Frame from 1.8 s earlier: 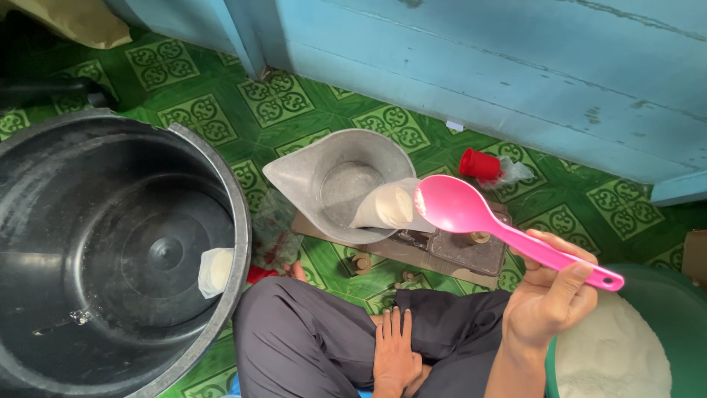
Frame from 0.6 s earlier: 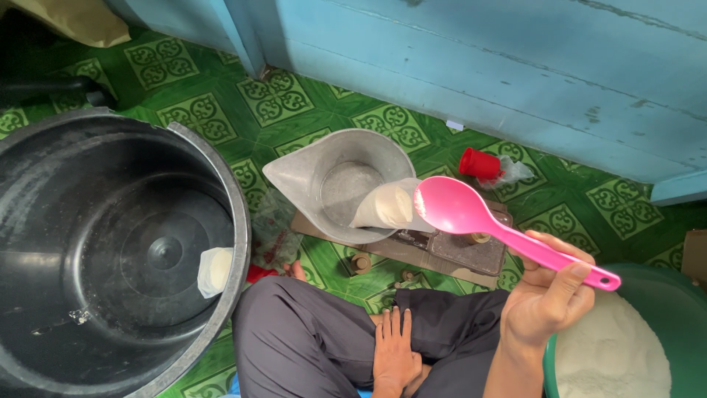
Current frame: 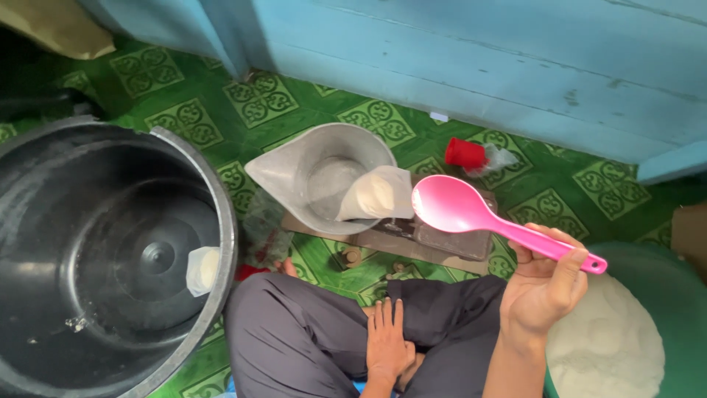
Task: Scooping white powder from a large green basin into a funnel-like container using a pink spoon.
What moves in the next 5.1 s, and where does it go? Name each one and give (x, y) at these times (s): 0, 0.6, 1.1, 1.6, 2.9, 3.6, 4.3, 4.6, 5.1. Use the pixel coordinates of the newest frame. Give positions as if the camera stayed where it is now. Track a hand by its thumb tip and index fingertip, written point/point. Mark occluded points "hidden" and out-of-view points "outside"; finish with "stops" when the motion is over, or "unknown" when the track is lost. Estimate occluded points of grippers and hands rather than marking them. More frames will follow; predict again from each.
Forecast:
pink plastic spoon: (493, 222) (660, 363) (621, 373) (576, 321) (553, 309) stops
left hand: (404, 343)/(396, 301) (409, 353)/(401, 310) (411, 357)/(404, 315) (366, 303)/(369, 277) (332, 263)/(309, 228) stops
right hand: (584, 253)/(557, 231) outside (606, 394)/(607, 377) (549, 340)/(555, 319) (540, 322)/(540, 307) stops

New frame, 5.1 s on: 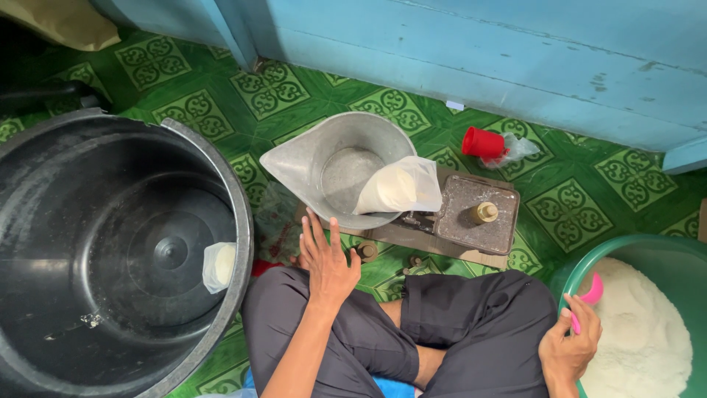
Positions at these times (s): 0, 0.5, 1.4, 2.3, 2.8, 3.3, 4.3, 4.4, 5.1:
pink plastic spoon: (580, 301) (581, 301) (580, 300) (579, 300) (583, 303) (597, 326) (591, 344) (593, 345) (580, 336)
left hand: (352, 252)/(331, 217) (351, 251)/(330, 217) (350, 251)/(329, 217) (350, 251)/(329, 217) (350, 248)/(318, 219) (355, 283)/(331, 251) (412, 347)/(410, 313) (412, 347)/(409, 313) (414, 340)/(403, 304)
right hand: (564, 314)/(567, 299) (565, 315)/(567, 299) (564, 314)/(566, 299) (564, 313)/(565, 298) (567, 318)/(568, 301) (607, 339)/(613, 330) (595, 355)/(608, 342) (591, 361)/(621, 346) (447, 283)/(463, 256)

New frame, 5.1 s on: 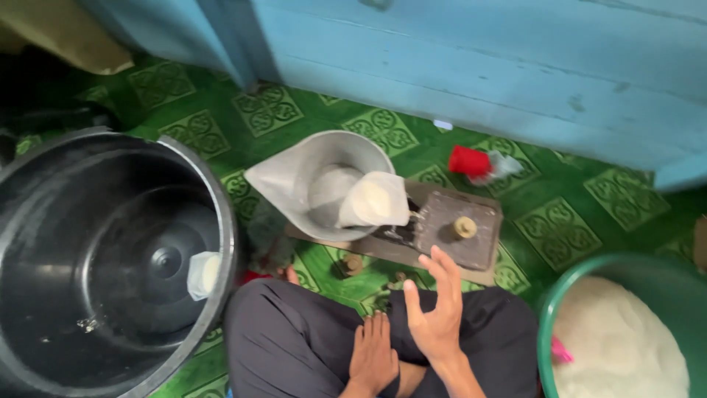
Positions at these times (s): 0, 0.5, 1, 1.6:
small clear plastic bag of white powder: (374, 202) (362, 204) (358, 202) (348, 204)
right hand: (407, 287)/(421, 260) (371, 224)/(378, 205) (372, 216)/(375, 209) (364, 218)/(362, 215)

